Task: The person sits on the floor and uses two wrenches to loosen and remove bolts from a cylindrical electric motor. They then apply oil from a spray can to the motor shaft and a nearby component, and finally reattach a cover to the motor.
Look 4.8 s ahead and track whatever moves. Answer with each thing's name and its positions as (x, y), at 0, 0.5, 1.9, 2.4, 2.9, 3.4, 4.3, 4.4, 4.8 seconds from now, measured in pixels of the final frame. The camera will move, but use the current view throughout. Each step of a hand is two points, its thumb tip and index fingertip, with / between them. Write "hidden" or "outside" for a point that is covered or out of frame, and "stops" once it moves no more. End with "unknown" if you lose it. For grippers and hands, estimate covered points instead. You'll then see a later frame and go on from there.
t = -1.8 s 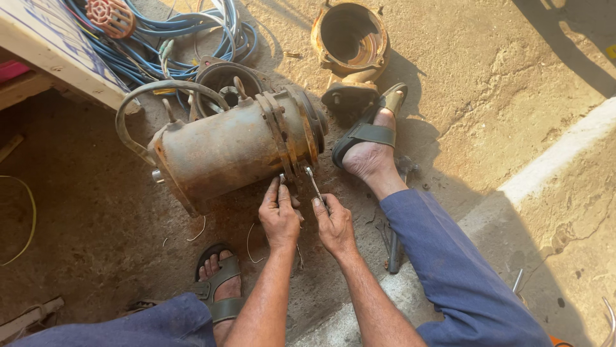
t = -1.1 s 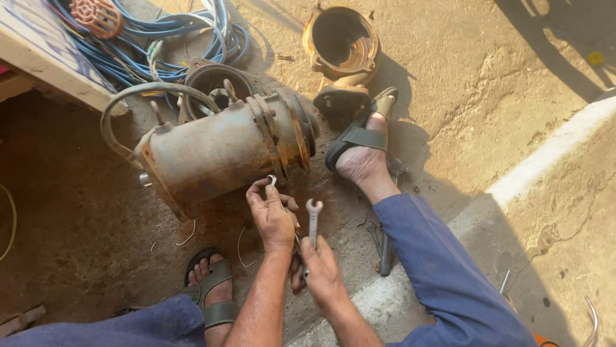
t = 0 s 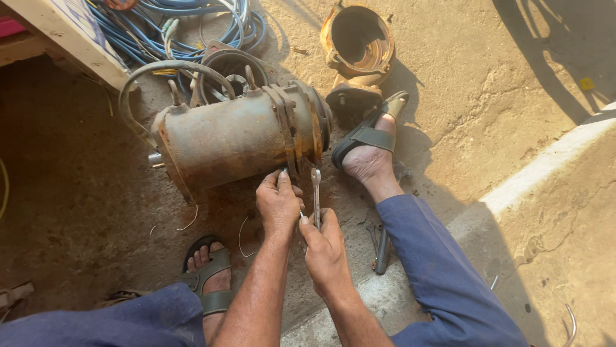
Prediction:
silver ring wrench: (301, 213) (304, 217) (305, 219) (305, 211) (309, 211) (308, 209) (294, 197) (296, 193) (303, 187)
steel open-end wrench: (317, 209) (318, 212) (311, 188) (311, 178) (315, 177) (313, 174) (334, 255) (341, 246) (358, 254)
left hand: (286, 173)/(290, 171) (287, 173)/(290, 170) (297, 186)/(283, 170) (295, 185)/(286, 170) (295, 183)/(283, 168) (298, 180)/(285, 165) (287, 171)/(293, 180) (286, 168)/(292, 177) (298, 163)/(303, 175)
right hand: (307, 222)/(310, 226) (306, 222)/(308, 224) (310, 177)/(300, 188) (310, 173)/(302, 199) (314, 172)/(306, 200) (314, 170)/(302, 198) (327, 256)/(335, 267) (334, 250)/(335, 262) (342, 256)/(349, 247)

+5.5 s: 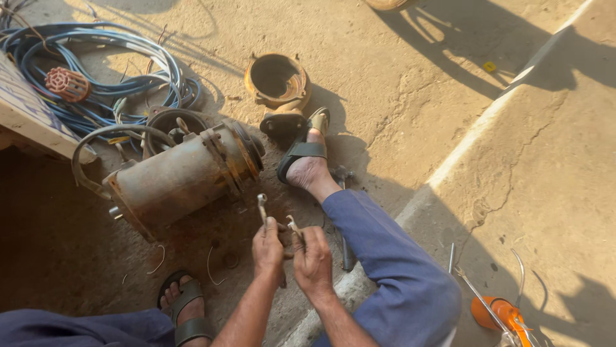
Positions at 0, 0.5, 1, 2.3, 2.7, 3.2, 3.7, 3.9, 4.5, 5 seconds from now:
grey cylindrical electric motor: (183, 179) (183, 179) hidden (187, 179) (184, 179) (192, 207) (201, 218) (202, 218) (205, 215) (203, 222)
silver ring wrench: (269, 233) (471, 272) hidden hidden hidden hidden hidden hidden hidden hidden
steel open-end wrench: (300, 241) (482, 294) hidden hidden hidden hidden hidden hidden hidden hidden
left hand: (270, 218)/(284, 228) (429, 265)/(417, 228) (305, 189)/(300, 159) (151, 208)/(134, 170) (151, 223)/(128, 182) (167, 267)/(127, 212) (176, 277)/(144, 224) (174, 278)/(142, 224) (176, 275)/(144, 221) (176, 276)/(139, 228)
right hand: (296, 232)/(297, 237) (468, 284)/(456, 275) (463, 314)/(463, 314) (230, 135)/(234, 136) (232, 140)/(237, 126) (248, 187)/(257, 164) (261, 211)/(270, 185) (278, 184)/(285, 173) (277, 178)/(282, 174) (271, 183)/(290, 177)

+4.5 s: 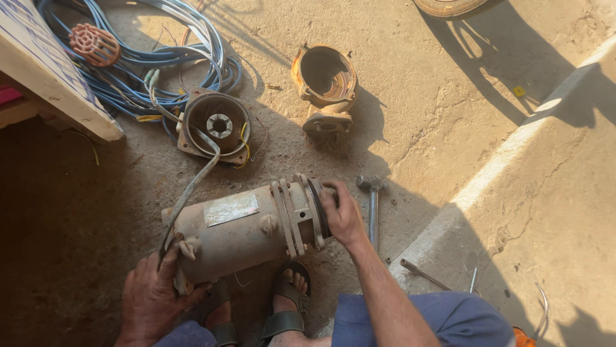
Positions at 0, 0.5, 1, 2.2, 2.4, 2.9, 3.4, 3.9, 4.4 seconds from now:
grey cylindrical electric motor: (248, 229) (247, 245) (250, 240) (241, 235) (243, 237) (241, 234) (239, 236) stops
left hand: (211, 290)/(180, 232) (215, 294)/(178, 241) (139, 253)/(148, 259) (157, 244)/(166, 253) stops
right hand: (326, 194)/(325, 186) (318, 199)/(332, 190) (318, 187)/(319, 187) (318, 186)/(316, 190) stops

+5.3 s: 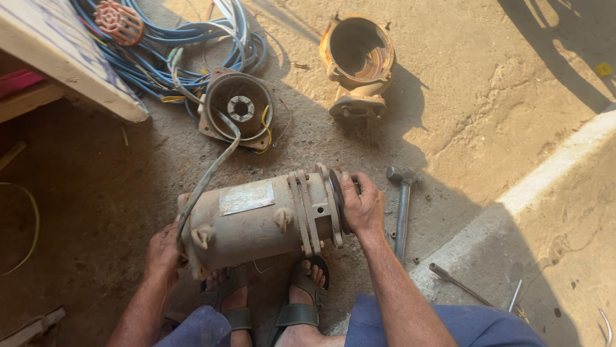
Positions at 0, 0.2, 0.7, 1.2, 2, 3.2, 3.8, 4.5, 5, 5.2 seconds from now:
grey cylindrical electric motor: (262, 222) (266, 219) (277, 229) (257, 246) (257, 246) (264, 251) (243, 231) stops
orange oil can with spout: outside outside outside outside outside (328, 199) (215, 312) (229, 301) stops
left hand: (177, 221)/(188, 228) (169, 240)/(174, 254) (194, 303)/(196, 312) (154, 208)/(147, 216) (72, 194)/(63, 199) (198, 248)/(199, 247) (173, 237)/(183, 236) (201, 237)/(206, 241) (204, 240)/(195, 225) (203, 241)/(193, 224)
right hand: (347, 176)/(345, 182) (344, 170)/(346, 179) (347, 173)/(354, 172) (494, 213)/(503, 185) outside (390, 257)/(387, 220) outside/(227, 332) (217, 338)/(232, 318) (220, 341)/(235, 321) (221, 342)/(234, 320)

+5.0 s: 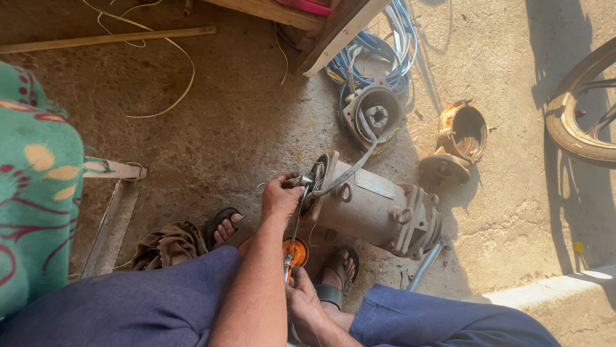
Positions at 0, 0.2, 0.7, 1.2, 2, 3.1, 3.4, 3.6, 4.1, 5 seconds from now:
orange oil can with spout: (292, 254) (290, 254) (290, 256) (400, 253) (433, 185) (499, 173) (520, 178) (517, 181) (598, 213) outside
left hand: (303, 191)/(298, 174) (302, 191)/(299, 173) (303, 191)/(299, 172) (305, 192)/(309, 178) (311, 196)/(311, 181) (300, 174)/(292, 177) (294, 171)/(291, 181) (296, 182)/(299, 174) (285, 175)/(277, 190) (289, 191)/(286, 178)
right hand: (276, 280)/(281, 271) (276, 282)/(281, 270) (278, 280)/(278, 270) (444, 313)/(422, 284) (498, 226)/(466, 216) (556, 226)/(507, 205) (565, 236)/(503, 214) (559, 240)/(498, 214) outside/(572, 231) outside/(592, 251)

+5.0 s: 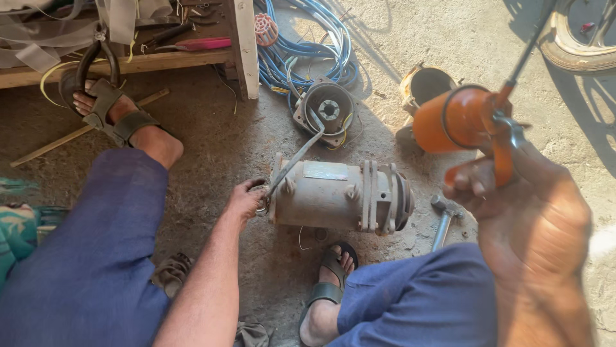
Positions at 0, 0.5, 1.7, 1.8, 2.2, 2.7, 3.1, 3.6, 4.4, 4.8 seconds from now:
orange oil can with spout: (462, 120) (455, 131) (441, 139) (438, 138) (507, 122) (444, 208) (421, 210) (414, 216) stops
left hand: (266, 191)/(264, 181) (265, 189)/(267, 174) (263, 180)/(264, 178) (260, 178)/(263, 185) (242, 196)/(225, 183) (264, 128)/(252, 119) (331, 132)/(309, 104) (309, 97)/(281, 92) (288, 74)/(285, 86) (322, 75)/(319, 76)
right hand: (530, 147)/(481, 135) (524, 188)/(503, 181) (512, 198)/(486, 189) (521, 185)/(487, 188) (579, 176)/(539, 169) (455, 216)/(443, 214) (442, 223)/(431, 222) (444, 214)/(451, 218) (339, 93)/(335, 72) (342, 116)/(338, 87)

